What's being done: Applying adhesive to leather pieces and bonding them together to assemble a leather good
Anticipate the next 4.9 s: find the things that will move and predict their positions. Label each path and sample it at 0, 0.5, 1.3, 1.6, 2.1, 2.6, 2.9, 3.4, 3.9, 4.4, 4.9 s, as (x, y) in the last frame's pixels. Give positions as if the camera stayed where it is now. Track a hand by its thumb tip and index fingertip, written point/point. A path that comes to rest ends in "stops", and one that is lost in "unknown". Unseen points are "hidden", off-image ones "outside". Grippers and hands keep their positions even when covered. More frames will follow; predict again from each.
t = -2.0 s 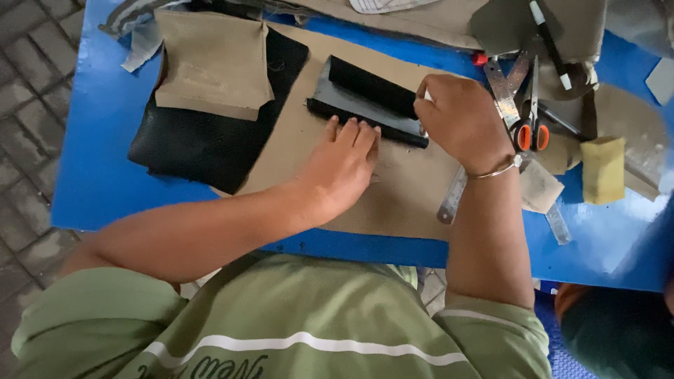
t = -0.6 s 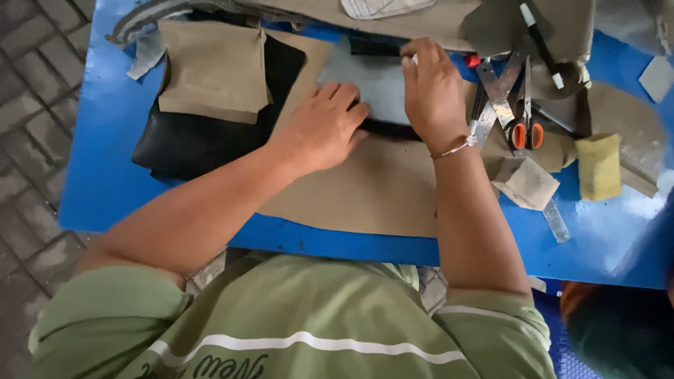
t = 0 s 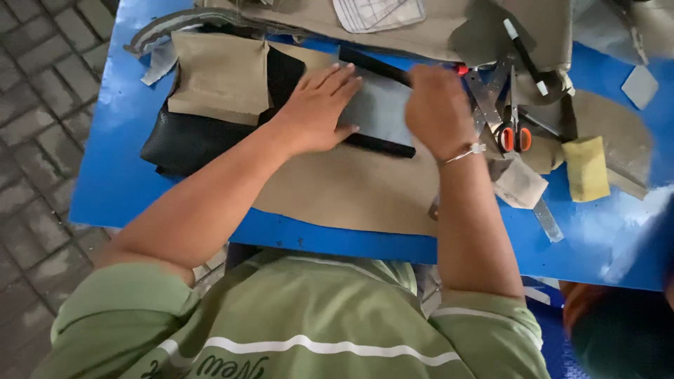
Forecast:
black leather piece with grey backing: (374, 103) (374, 105) (379, 94) (375, 135) (372, 85) (361, 28) (362, 68) (368, 92) stops
left hand: (355, 129)/(359, 79) (352, 106)/(361, 57) (374, 81)/(384, 52) (374, 122)/(367, 90) (352, 26)/(352, 5) (330, 91)/(342, 83) (327, 124)/(326, 116) (343, 115)/(341, 110) (360, 68)/(363, 57) (367, 42)/(366, 29) (381, 34)/(373, 4)
right hand: (429, 97)/(415, 89) (414, 77)/(402, 66) (391, 55)/(407, 12) (387, 110)/(373, 73) (438, 32)/outside (400, 103)/(387, 97) (380, 137)/(372, 129) (382, 142)/(384, 146) (385, 92)/(378, 59) (375, 46)/(382, 13) (381, 32)/(385, 22)

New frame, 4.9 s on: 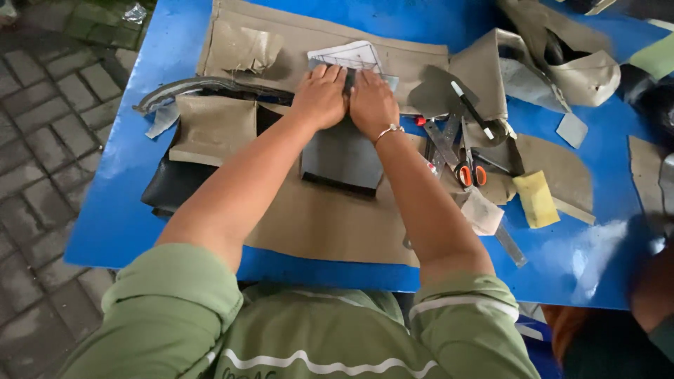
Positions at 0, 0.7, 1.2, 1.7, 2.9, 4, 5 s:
black leather piece with grey backing: (345, 137) (342, 135) (347, 115) (346, 130) (343, 137) stops
left hand: (352, 90)/(345, 68) (345, 90)/(329, 63) (344, 140)/(342, 105) (337, 182)/(340, 147) (315, 189)/(328, 176) (321, 226)/(320, 187) (326, 209)/(337, 184)
right hand: (352, 89)/(355, 81) (353, 95)/(372, 74) (347, 131)/(362, 102) (340, 170)/(350, 138) (364, 199)/(348, 188) (339, 225)/(353, 187) (363, 209)/(358, 175)

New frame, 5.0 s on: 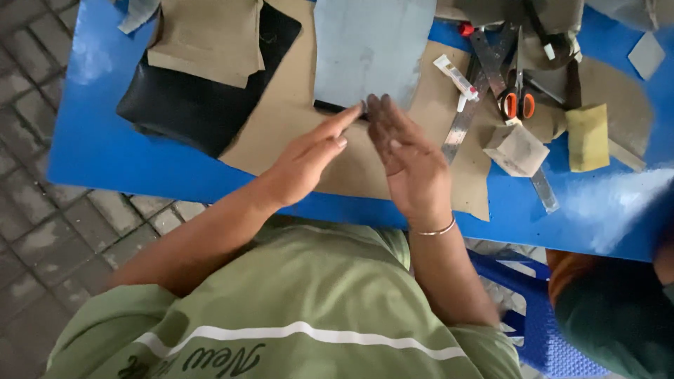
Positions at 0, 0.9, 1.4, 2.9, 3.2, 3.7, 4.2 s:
left hand: (342, 140)/(357, 109) (351, 171)/(354, 126) (352, 163)/(354, 117) (328, 120)/(331, 113) (327, 123)/(325, 116) (335, 114)/(323, 118) (332, 110)/(322, 119)
right hand: (388, 142)/(386, 98) (366, 158)/(365, 122) (373, 150)/(383, 110) (375, 129)/(377, 113) (368, 122)/(375, 123) (373, 120)/(377, 117) (372, 116)/(374, 121)

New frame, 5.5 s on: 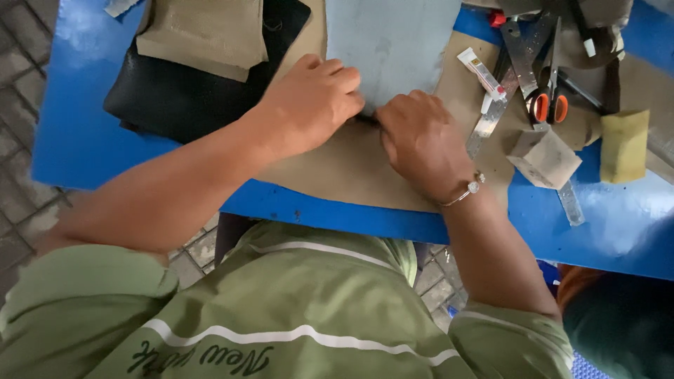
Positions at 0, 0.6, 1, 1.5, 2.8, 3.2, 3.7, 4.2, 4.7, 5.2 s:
left hand: (332, 105)/(333, 116) (335, 98)/(334, 111) (341, 99)/(341, 110) (347, 106)/(332, 106) (320, 99)/(326, 109) (338, 103)/(337, 106) (340, 123)/(345, 116) (351, 128)/(342, 131) (332, 142)/(350, 146) (335, 138)/(348, 150)
right hand: (391, 127)/(393, 131) (392, 122)/(390, 115) (389, 122)/(388, 118) (396, 129)/(403, 116) (392, 117)/(401, 119) (394, 122)/(394, 115) (388, 134)/(388, 125) (394, 122)/(401, 134) (419, 120)/(398, 118) (406, 138)/(386, 136)

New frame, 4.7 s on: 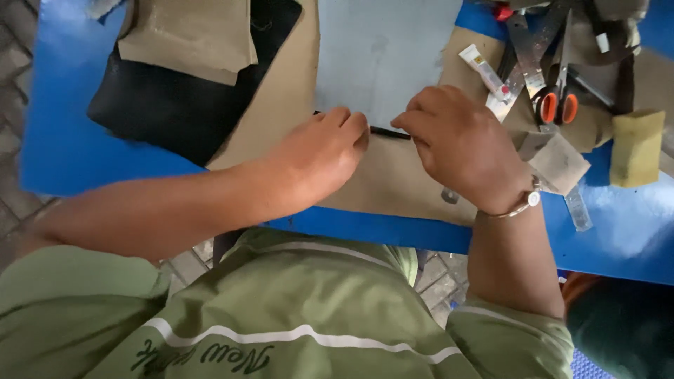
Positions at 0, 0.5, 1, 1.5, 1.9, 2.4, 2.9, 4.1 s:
left hand: (327, 146)/(346, 150) (331, 142)/(344, 155) (343, 144)/(350, 146) (336, 140)/(355, 142) (317, 118)/(320, 121) (326, 115)/(324, 118) (312, 122)/(317, 125) (321, 111)/(323, 127)
right hand: (418, 124)/(396, 122) (405, 142)/(384, 140) (402, 146)/(390, 145) (399, 141)/(375, 136) (396, 143)/(386, 145) (390, 139)/(374, 135) (381, 142)/(373, 137) (377, 128)/(383, 130)

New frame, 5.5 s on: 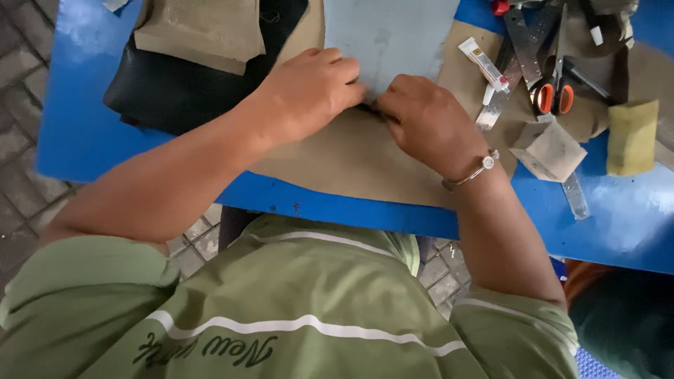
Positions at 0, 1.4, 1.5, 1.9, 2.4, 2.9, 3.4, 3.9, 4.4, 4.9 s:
left hand: (337, 93)/(343, 100) (324, 98)/(334, 113) (337, 103)/(342, 109) (333, 104)/(341, 109) (330, 99)/(339, 109) (315, 90)/(328, 107) (313, 92)/(326, 102) (340, 97)/(340, 97) (340, 95)/(335, 96) (342, 91)/(332, 96)
right hand: (391, 113)/(388, 115) (397, 115)/(394, 113) (393, 118)/(391, 111) (393, 128)/(391, 115) (391, 120)/(398, 117) (396, 115)/(396, 116) (396, 117)/(396, 115) (390, 108)/(398, 114) (396, 103)/(400, 111) (396, 105)/(400, 109)

